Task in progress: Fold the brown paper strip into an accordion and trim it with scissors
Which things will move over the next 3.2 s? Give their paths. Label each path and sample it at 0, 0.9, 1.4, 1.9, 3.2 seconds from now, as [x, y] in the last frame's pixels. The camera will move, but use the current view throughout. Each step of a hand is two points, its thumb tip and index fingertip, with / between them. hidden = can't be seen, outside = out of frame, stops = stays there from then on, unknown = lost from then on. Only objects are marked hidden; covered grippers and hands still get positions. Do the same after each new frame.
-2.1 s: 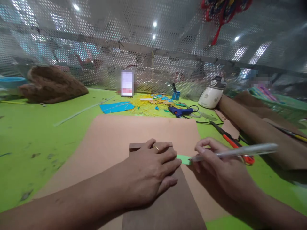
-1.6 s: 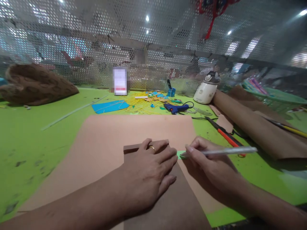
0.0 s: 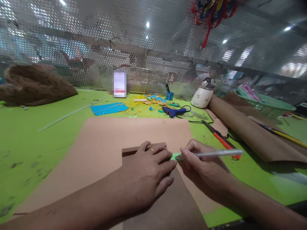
silver pen: [210, 154] [210, 157] [213, 155] [212, 159] [199, 137]
right hand: [181, 151]/[189, 163] [184, 151]/[191, 163] [185, 149]/[193, 162] [185, 151]/[191, 163] [199, 133]/[193, 126]

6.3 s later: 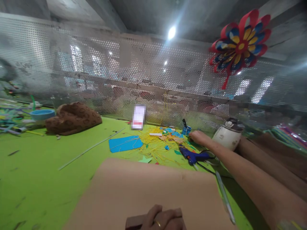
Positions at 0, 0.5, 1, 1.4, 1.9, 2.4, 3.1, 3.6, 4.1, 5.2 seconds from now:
brown paper strip: hidden hidden [156, 228] outside outside outside hidden hidden outside outside
right hand: [192, 138]/[192, 140] [187, 138]/[187, 135] [197, 133]/[197, 135] [207, 192]/[201, 190] outside outside outside/[201, 216] outside outside outside

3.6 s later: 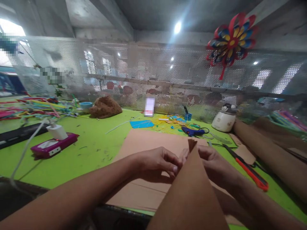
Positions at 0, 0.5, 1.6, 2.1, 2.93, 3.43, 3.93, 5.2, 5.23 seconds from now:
brown paper strip: [190, 195] [186, 206] [183, 228] outside [184, 226] [177, 213] [176, 216] [189, 225] [188, 225]
left hand: [180, 171]/[183, 169] [172, 166]/[171, 166] [170, 163]/[171, 164] [169, 162]/[171, 167] [163, 168]/[171, 164] [175, 166]/[169, 170] [176, 165]/[172, 167] [168, 161]/[166, 162] [168, 161]/[166, 162]
right hand: [192, 161]/[187, 162] [176, 164]/[178, 168] [181, 165]/[182, 169] [187, 166]/[189, 172] [195, 173]/[194, 177] [192, 173]/[189, 174] [180, 165]/[181, 168] unknown

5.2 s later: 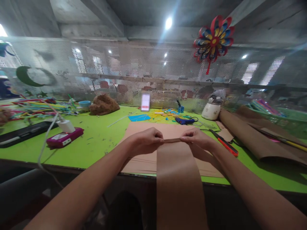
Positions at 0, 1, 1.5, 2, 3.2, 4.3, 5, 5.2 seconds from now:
brown paper strip: [179, 184] [186, 183] [185, 185] [168, 185] [172, 193] [169, 191] [168, 189] [166, 188]
left hand: [163, 143]/[161, 145] [171, 147]/[173, 147] [174, 150]/[176, 150] [172, 139]/[171, 143] [164, 144]/[164, 144] [156, 142]/[160, 143] unknown

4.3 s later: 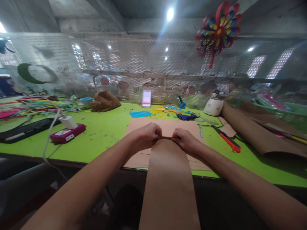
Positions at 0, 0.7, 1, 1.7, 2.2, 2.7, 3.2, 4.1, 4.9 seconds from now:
brown paper strip: [170, 184] [169, 183] [167, 182] [169, 169] [170, 169] [172, 170] [172, 171] [170, 169] [170, 167]
right hand: [174, 139]/[174, 141] [178, 141]/[177, 143] [179, 142]/[179, 146] [180, 143]/[177, 144] [176, 135]/[177, 141] [176, 138]/[179, 142] [177, 139]/[182, 143] [170, 137]/[175, 141] [174, 137]/[181, 143]

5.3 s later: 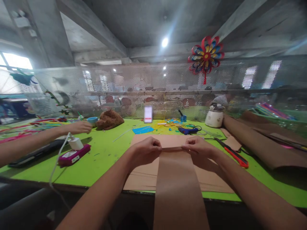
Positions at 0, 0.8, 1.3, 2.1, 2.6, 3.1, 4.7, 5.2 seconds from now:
brown paper strip: [179, 188] [186, 188] [182, 187] [201, 204] [201, 201] [222, 177] [203, 154] [181, 149]
left hand: [160, 151]/[160, 153] [170, 150]/[170, 152] [169, 144]/[169, 146] [164, 150]/[165, 152] [170, 155]/[172, 155] [172, 155]/[171, 156] [161, 158]/[161, 160] [160, 157]/[165, 155]
right hand: [182, 148]/[193, 152] [183, 151]/[178, 145] [181, 149]/[180, 153] [177, 151]/[178, 153] [178, 155]/[180, 157] [175, 155]/[178, 157] unknown

